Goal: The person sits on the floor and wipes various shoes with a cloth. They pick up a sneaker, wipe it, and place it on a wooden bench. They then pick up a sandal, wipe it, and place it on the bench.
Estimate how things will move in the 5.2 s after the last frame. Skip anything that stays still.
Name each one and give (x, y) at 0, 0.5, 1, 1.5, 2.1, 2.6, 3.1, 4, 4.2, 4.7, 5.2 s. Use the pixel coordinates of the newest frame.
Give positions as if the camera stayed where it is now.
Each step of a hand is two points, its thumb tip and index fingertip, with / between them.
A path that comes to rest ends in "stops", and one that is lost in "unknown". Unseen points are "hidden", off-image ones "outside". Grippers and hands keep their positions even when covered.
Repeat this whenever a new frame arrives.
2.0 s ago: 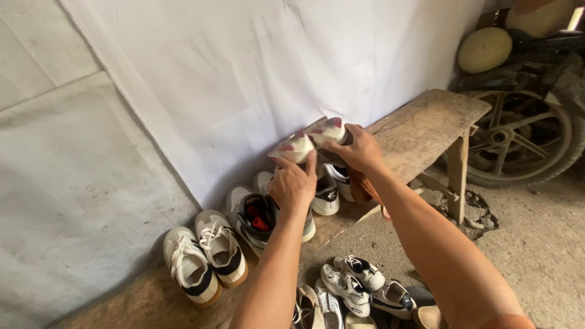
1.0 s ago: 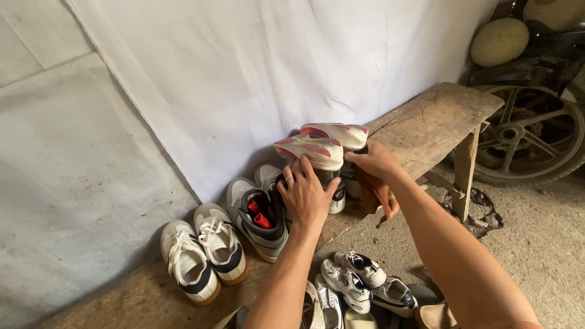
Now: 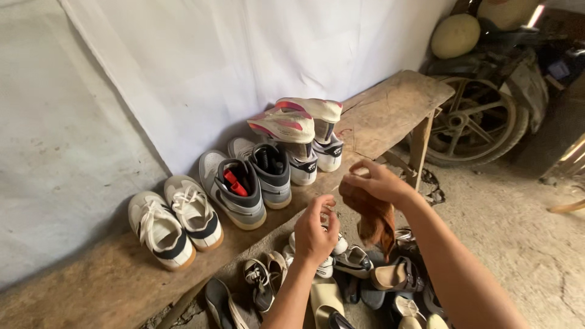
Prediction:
brown cloth: (371, 214) (318, 214) (309, 207) (312, 208) (312, 209) (312, 210) (315, 210) (366, 236) (380, 264) (450, 293) outside
left hand: (332, 214)/(331, 198) (320, 204)/(308, 186) (306, 195)/(298, 178) (309, 195)/(302, 182) (312, 196)/(303, 183) (312, 196)/(304, 184) (313, 198)/(306, 185) (353, 231)/(359, 219) (359, 241)/(359, 226) (383, 273)/(388, 269) (408, 283)/(404, 272)
right hand: (346, 177)/(351, 170) (324, 133)/(340, 128) (317, 132)/(334, 108) (319, 135)/(334, 123) (282, 144)/(296, 106) (282, 146)/(285, 110) (283, 155)/(292, 110) (374, 253)/(377, 230) (399, 264)/(398, 256) (463, 264)/(449, 268) (457, 296)/(455, 297)

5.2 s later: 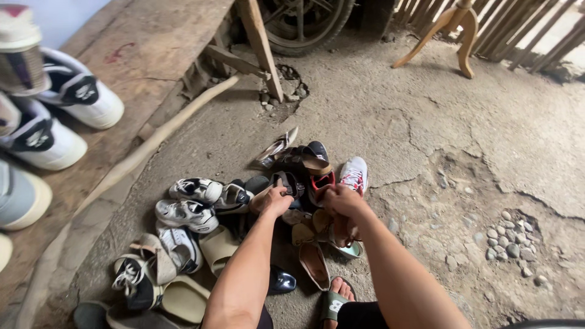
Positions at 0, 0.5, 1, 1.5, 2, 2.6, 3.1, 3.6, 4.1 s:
brown cloth: (340, 226) (321, 218) (278, 208) (203, 229) (205, 236) (201, 208) (220, 188) (203, 195) (189, 187)
dark brown two-strap sandal: (282, 188) (281, 186) (243, 191) (166, 189) (109, 204) (146, 165) (154, 172) (130, 181) (135, 192)
left hand: (289, 198)/(285, 189) (288, 192)/(289, 187) (234, 193)/(233, 184) (160, 202)/(158, 198) (82, 203)/(115, 174) (120, 167)/(148, 147) (130, 170)/(157, 152) (80, 185)/(101, 163) (79, 188)/(98, 171)
right hand: (327, 191)/(328, 192) (310, 189)/(314, 185) (259, 182)/(262, 186) (184, 186)/(181, 178) (198, 185)/(188, 190) (193, 163)/(185, 169) (209, 154)/(204, 155) (199, 155)/(191, 152) (195, 146)/(184, 148)

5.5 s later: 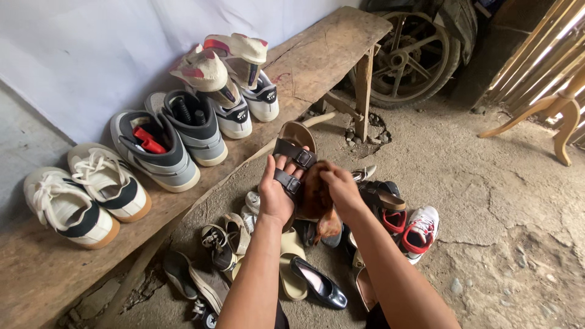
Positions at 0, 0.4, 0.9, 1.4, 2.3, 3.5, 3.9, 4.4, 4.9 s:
brown cloth: (318, 199) (325, 202) (321, 202) (325, 195) (338, 163) (335, 162) (322, 189) (315, 229) (319, 222)
dark brown two-strap sandal: (292, 167) (303, 166) (294, 165) (303, 162) (298, 166) (300, 159) (291, 164) (271, 169) (308, 160)
left hand: (266, 154)/(295, 145) (287, 162)/(300, 152) (304, 164)/(308, 162) (292, 162)/(301, 159) (275, 157)/(305, 145) (291, 166)/(311, 147) (253, 158)/(298, 141) (220, 163)/(265, 137) (271, 159)/(315, 151)
right hand: (326, 171)/(318, 165) (330, 170)/(325, 163) (328, 176)/(320, 170) (336, 172)/(328, 163) (339, 163)/(332, 149) (318, 179)/(314, 164) (330, 166)/(318, 161) (308, 197)/(306, 192) (310, 177)/(315, 173)

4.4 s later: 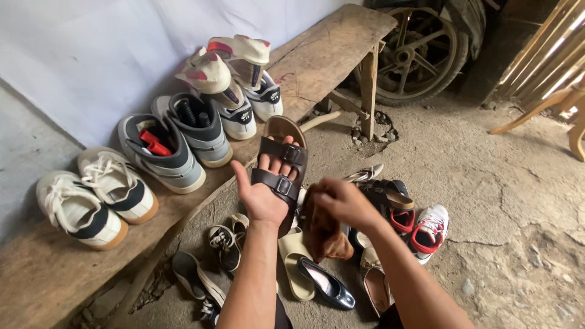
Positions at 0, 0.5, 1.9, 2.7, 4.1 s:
brown cloth: (324, 228) (328, 222) (353, 181) (344, 161) (318, 208)
dark brown two-strap sandal: (282, 167) (319, 159) (321, 138) (316, 164) (287, 165)
left hand: (232, 160)/(276, 135) (282, 158)/(326, 151) (265, 156)/(322, 150) (285, 155)/(309, 148) (270, 156)/(281, 148)
right hand: (318, 196)/(316, 192) (321, 177)/(325, 172) (288, 201)/(294, 172) (348, 159)/(348, 142) (312, 199)/(307, 175)

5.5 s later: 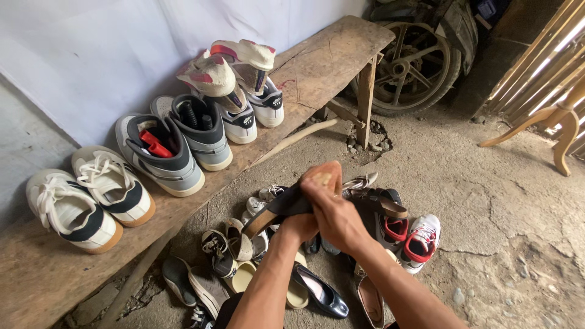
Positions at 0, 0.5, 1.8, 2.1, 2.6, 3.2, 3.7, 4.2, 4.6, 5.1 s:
brown cloth: (323, 178) (344, 183) (330, 205) (353, 164) (351, 181) (328, 178) (331, 175) (332, 182) (337, 175) (381, 171)
dark brown two-strap sandal: (282, 205) (297, 183) (295, 169) (291, 165) (294, 168) (297, 175) (302, 175) (297, 178) (329, 232) (325, 198)
left hand: (322, 204)/(328, 194) (325, 198)/(328, 181) (279, 174)/(270, 165) (283, 173)/(272, 166) (295, 182)/(292, 174) (301, 190)/(300, 178) (301, 192)/(298, 182) (287, 193)/(282, 184) (319, 208)/(318, 199) (309, 201)/(309, 179)
right hand: (316, 204)/(306, 182) (353, 174)/(348, 177) (361, 166)/(350, 166) (349, 174)/(344, 171) (317, 199)/(320, 197) (318, 206)/(330, 212) (326, 198)/(336, 206) (323, 201)/(326, 192) (325, 195)/(333, 193) (409, 160)/(390, 160)

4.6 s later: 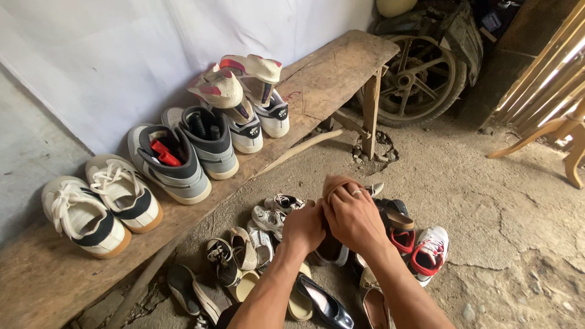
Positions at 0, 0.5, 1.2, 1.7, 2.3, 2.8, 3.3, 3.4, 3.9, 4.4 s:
brown cloth: (337, 186) (380, 182) (342, 196) (358, 206) (382, 183) (378, 175) (406, 164) (408, 176) (328, 200) (362, 214)
dark brown two-strap sandal: (330, 242) (326, 208) (302, 186) (304, 186) (334, 195) (342, 220) (320, 186) (307, 176) (310, 158) (338, 174)
left hand: (320, 218)/(319, 209) (310, 211)/(310, 189) (289, 198)/(285, 188) (282, 200)/(280, 187) (318, 202)/(315, 223) (323, 216)/(332, 230) (293, 183)/(324, 196) (284, 175)/(317, 181) (292, 178)/(315, 180) (322, 189)/(333, 189)
right hand: (326, 205)/(333, 203) (407, 172)/(389, 171) (341, 202)/(350, 218) (353, 206)/(353, 212) (372, 181)/(367, 186) (385, 177)/(373, 171) (453, 165)/(431, 147) (440, 155)/(428, 163) (320, 205)/(311, 198) (340, 202)/(344, 200)

